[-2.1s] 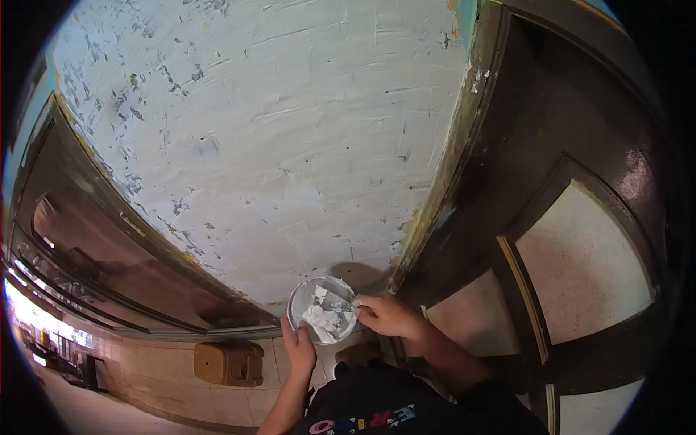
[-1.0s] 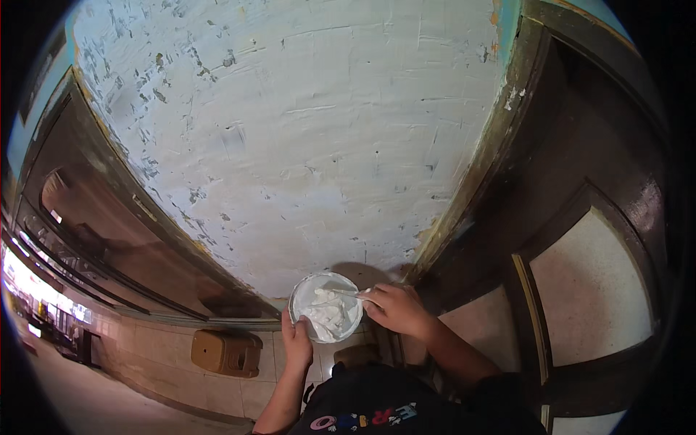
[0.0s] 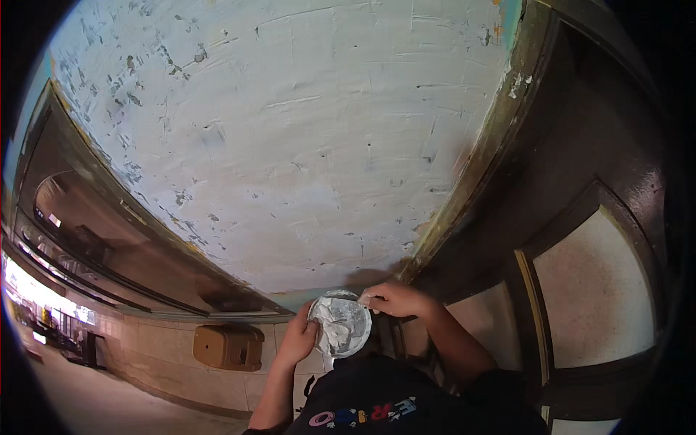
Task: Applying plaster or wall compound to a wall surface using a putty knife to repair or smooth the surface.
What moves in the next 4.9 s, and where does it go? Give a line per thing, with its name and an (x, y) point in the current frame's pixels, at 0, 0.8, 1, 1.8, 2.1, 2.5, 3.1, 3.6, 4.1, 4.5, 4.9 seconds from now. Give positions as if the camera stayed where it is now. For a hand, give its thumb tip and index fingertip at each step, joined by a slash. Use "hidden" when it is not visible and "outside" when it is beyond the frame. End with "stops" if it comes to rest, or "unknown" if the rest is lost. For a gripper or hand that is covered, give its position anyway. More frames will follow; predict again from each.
round plastic tub of white plaster: (339, 324) (311, 292) (302, 290) (325, 307) (321, 302) (322, 294) (320, 294) (309, 293) (307, 293) (299, 288) (304, 289)
putty knife with yellow handle: (359, 301) (348, 285) (357, 282) (356, 304) (359, 297) (349, 295) (349, 284) (338, 301) (357, 289) (365, 301) (364, 299)
left hand: (313, 321)/(316, 302) (286, 306)/(280, 287) (278, 305)/(269, 287) (299, 317)/(296, 295) (294, 314)/(291, 295) (294, 307)/(290, 288) (294, 307)/(288, 289) (285, 308)/(278, 292) (281, 310)/(273, 291) (277, 310)/(262, 293) (280, 311)/(265, 290)
right hand: (367, 303)/(363, 302) (364, 298)/(355, 284) (368, 289)/(363, 279) (361, 309)/(354, 303) (368, 309)/(361, 295) (366, 305)/(358, 294) (364, 299)/(354, 287) (359, 315)/(349, 304) (376, 294)/(365, 287) (374, 305)/(361, 298) (373, 302)/(361, 293)

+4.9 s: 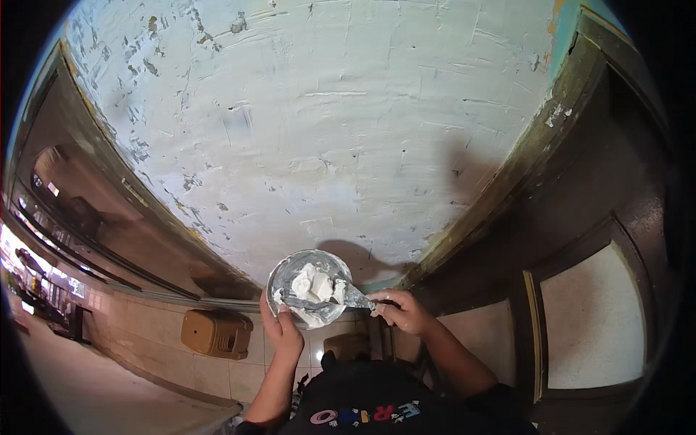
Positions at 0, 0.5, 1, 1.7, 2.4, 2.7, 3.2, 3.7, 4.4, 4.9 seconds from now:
round plastic tub of white plaster: (309, 288) (315, 293) (324, 293) (331, 293) (329, 291) (328, 290) (326, 287) (317, 285) (313, 283) (308, 294)
putty knife with yellow handle: (369, 303) (370, 304) (373, 307) (372, 302) (371, 290) (364, 301) (363, 297) (377, 283) (355, 292) (361, 220)
left hand: (281, 308)/(268, 286) (289, 312)/(280, 291) (300, 316)/(288, 295) (309, 314)/(301, 291) (309, 311)/(300, 287) (309, 311)/(300, 287) (307, 306)/(296, 286) (293, 303)/(286, 284) (290, 297)/(287, 278) (285, 308)/(284, 291)
right hand: (377, 308)/(366, 297) (380, 306)/(368, 297) (381, 310)/(368, 300) (377, 312)/(366, 302) (376, 299)/(367, 292) (377, 296)/(370, 293) (371, 297)/(364, 293) (386, 288)/(374, 282) (365, 295)/(360, 296) (370, 253)/(363, 237)

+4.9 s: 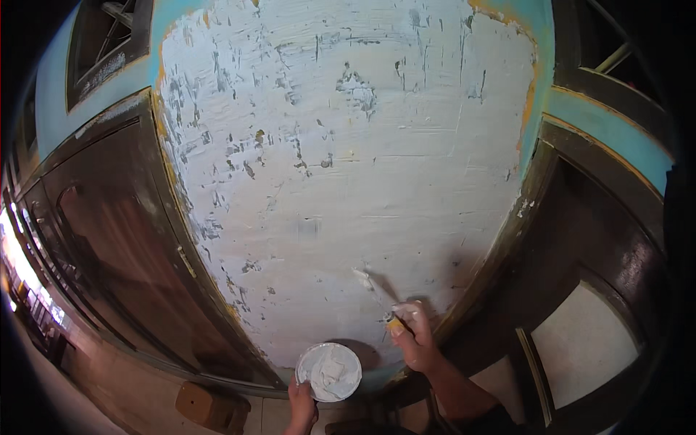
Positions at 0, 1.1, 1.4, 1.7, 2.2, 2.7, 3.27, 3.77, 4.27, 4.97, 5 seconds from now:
round plastic tub of white plaster: (328, 372) (328, 378) (321, 382) (322, 383) (324, 384) (324, 382) (322, 386) stops
putty knife with yellow handle: (386, 304) (362, 171) (270, 320) (348, 176) (350, 159) (352, 161) (346, 191) (350, 252) (367, 195) (336, 264) (341, 253)
left hand: (307, 383)/(306, 369) (300, 386)/(305, 383) (294, 389)/(291, 380) (291, 388)/(298, 384) (293, 389)/(304, 388) (293, 388)/(301, 383) (291, 389)/(299, 388) (290, 398)/(296, 395) (292, 398)/(300, 402) (298, 399)/(300, 391) (299, 398)/(299, 391)
right hand: (394, 329)/(388, 317) (360, 211)/(341, 204) (303, 330)/(284, 325) (345, 211)/(331, 205) (345, 178)/(341, 182) (346, 176)/(337, 186) (342, 203)/(331, 210) (347, 274)/(343, 267) (361, 209)/(358, 215) (333, 296)/(333, 291) (336, 281)/(336, 275)

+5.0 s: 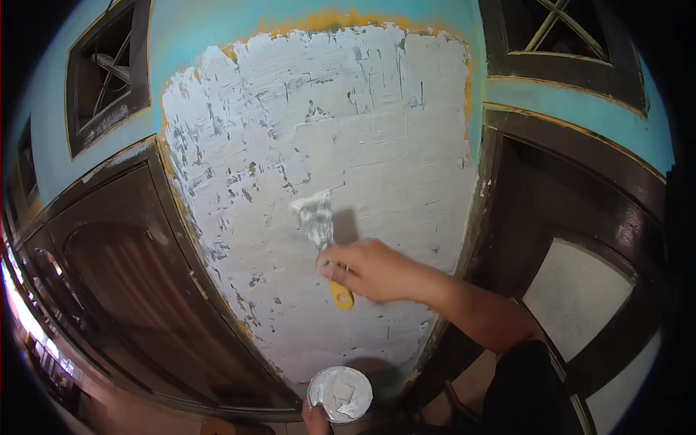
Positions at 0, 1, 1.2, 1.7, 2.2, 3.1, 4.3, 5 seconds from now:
putty knife with yellow handle: (327, 250) (326, 171) (338, 211) (323, 217) (361, 293) (312, 144) (289, 171) (328, 203)
right hand: (327, 272)/(327, 269) (320, 190)/(319, 196) (333, 220)/(333, 228) (322, 238)/(324, 245) (363, 310)/(357, 311) (339, 151)/(322, 146) (284, 185)/(275, 185) (334, 221)/(314, 215)

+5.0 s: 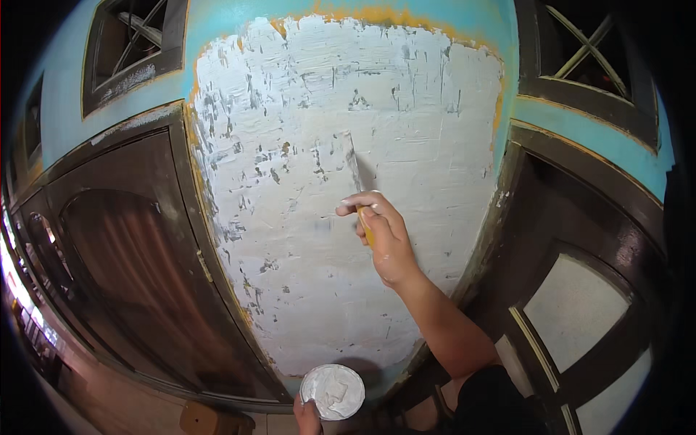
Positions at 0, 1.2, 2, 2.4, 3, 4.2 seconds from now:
putty knife with yellow handle: (360, 194) (353, 191) (328, 211) (325, 207) (324, 172) (367, 216)
right hand: (364, 212)/(345, 204) (344, 210)/(328, 206) (325, 230)/(308, 229) (319, 225)/(304, 221) (314, 199)/(299, 202) (358, 243)/(344, 242)

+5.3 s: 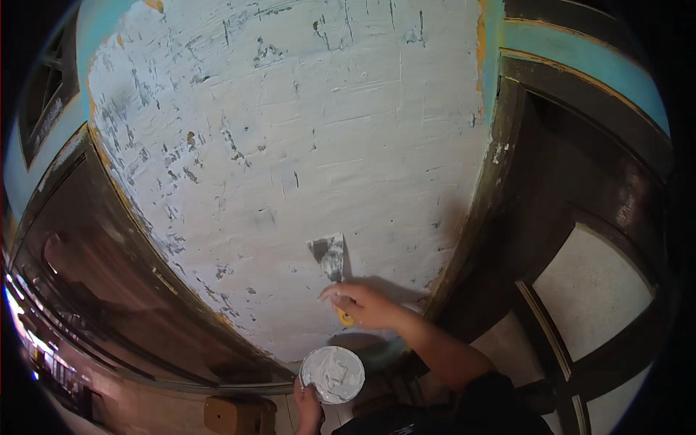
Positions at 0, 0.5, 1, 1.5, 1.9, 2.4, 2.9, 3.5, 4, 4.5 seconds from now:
round plastic tub of white plaster: (332, 374) (325, 360) (321, 338) (337, 335) (335, 342) (344, 363) (346, 356) (350, 356) stops
putty knife with yellow handle: (336, 282) (374, 324) (383, 327) (376, 334) (375, 338) (390, 257) (356, 191) (369, 179) (363, 178) (359, 157)
left hand: (311, 387)/(308, 372) (304, 376)/(296, 359) (299, 362)/(283, 343) (324, 363)/(306, 343) (322, 369)/(305, 349) (320, 381)/(312, 364) (322, 368)/(319, 350) (323, 367)/(320, 350) (324, 368)/(321, 350) (328, 365)/(326, 355)
right hand: (336, 311)/(325, 309) (386, 343)/(378, 328) (399, 330)/(385, 319) (388, 337)/(373, 327) (385, 343)/(371, 334) (407, 271)/(394, 255) (392, 206)/(365, 197) (401, 190)/(371, 183) (393, 188)/(376, 182) (401, 172)/(365, 160)

